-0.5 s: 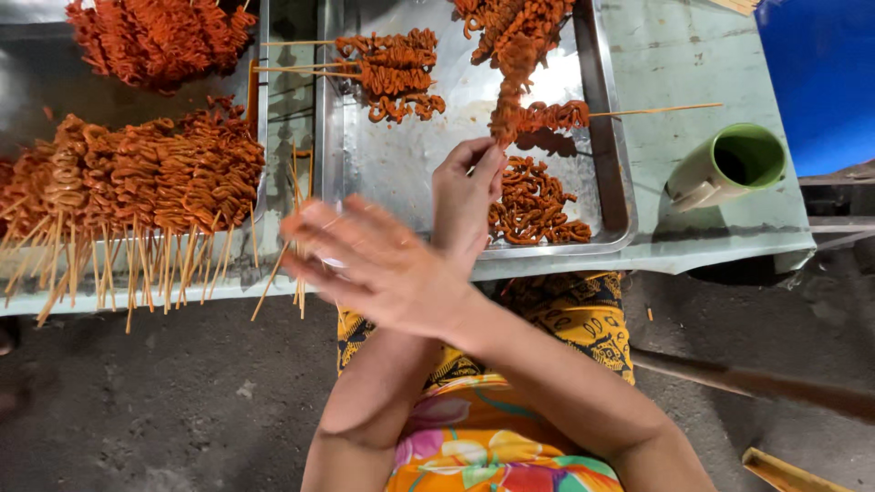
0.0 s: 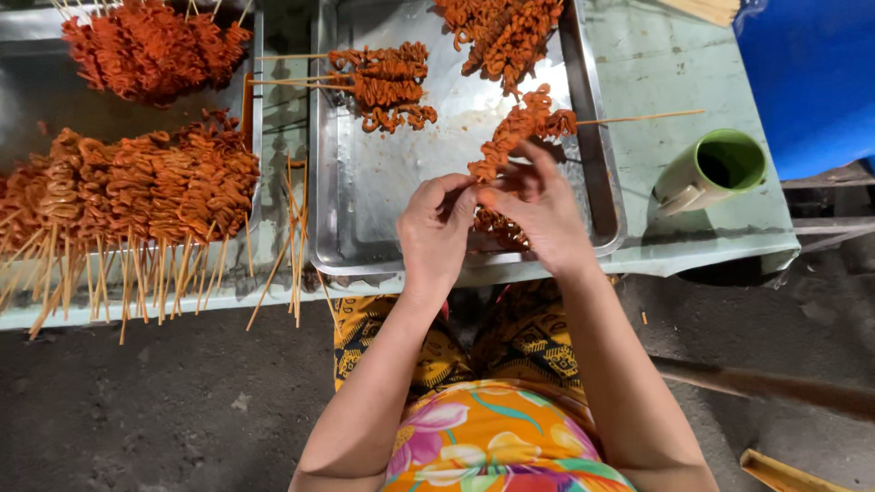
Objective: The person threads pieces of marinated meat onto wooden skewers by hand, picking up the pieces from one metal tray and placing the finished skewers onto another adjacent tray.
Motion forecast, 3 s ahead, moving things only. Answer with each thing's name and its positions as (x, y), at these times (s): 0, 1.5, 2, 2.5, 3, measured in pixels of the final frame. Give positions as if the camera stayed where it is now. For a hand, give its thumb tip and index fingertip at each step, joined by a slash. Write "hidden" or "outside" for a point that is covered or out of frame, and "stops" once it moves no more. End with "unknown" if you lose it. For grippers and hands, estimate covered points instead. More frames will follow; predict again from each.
wooden skewer of marinated meat: (506, 139) (433, 136) (362, 150) (80, 210) (85, 223)
left hand: (470, 190)/(467, 181) (423, 200)/(427, 188) (326, 216)/(326, 205) (83, 282)/(62, 259) (297, 271)/(300, 258)
right hand: (492, 189)/(508, 144) (551, 161)/(544, 148) (554, 176)/(548, 164) (526, 177)/(520, 170) (527, 182)/(521, 173)

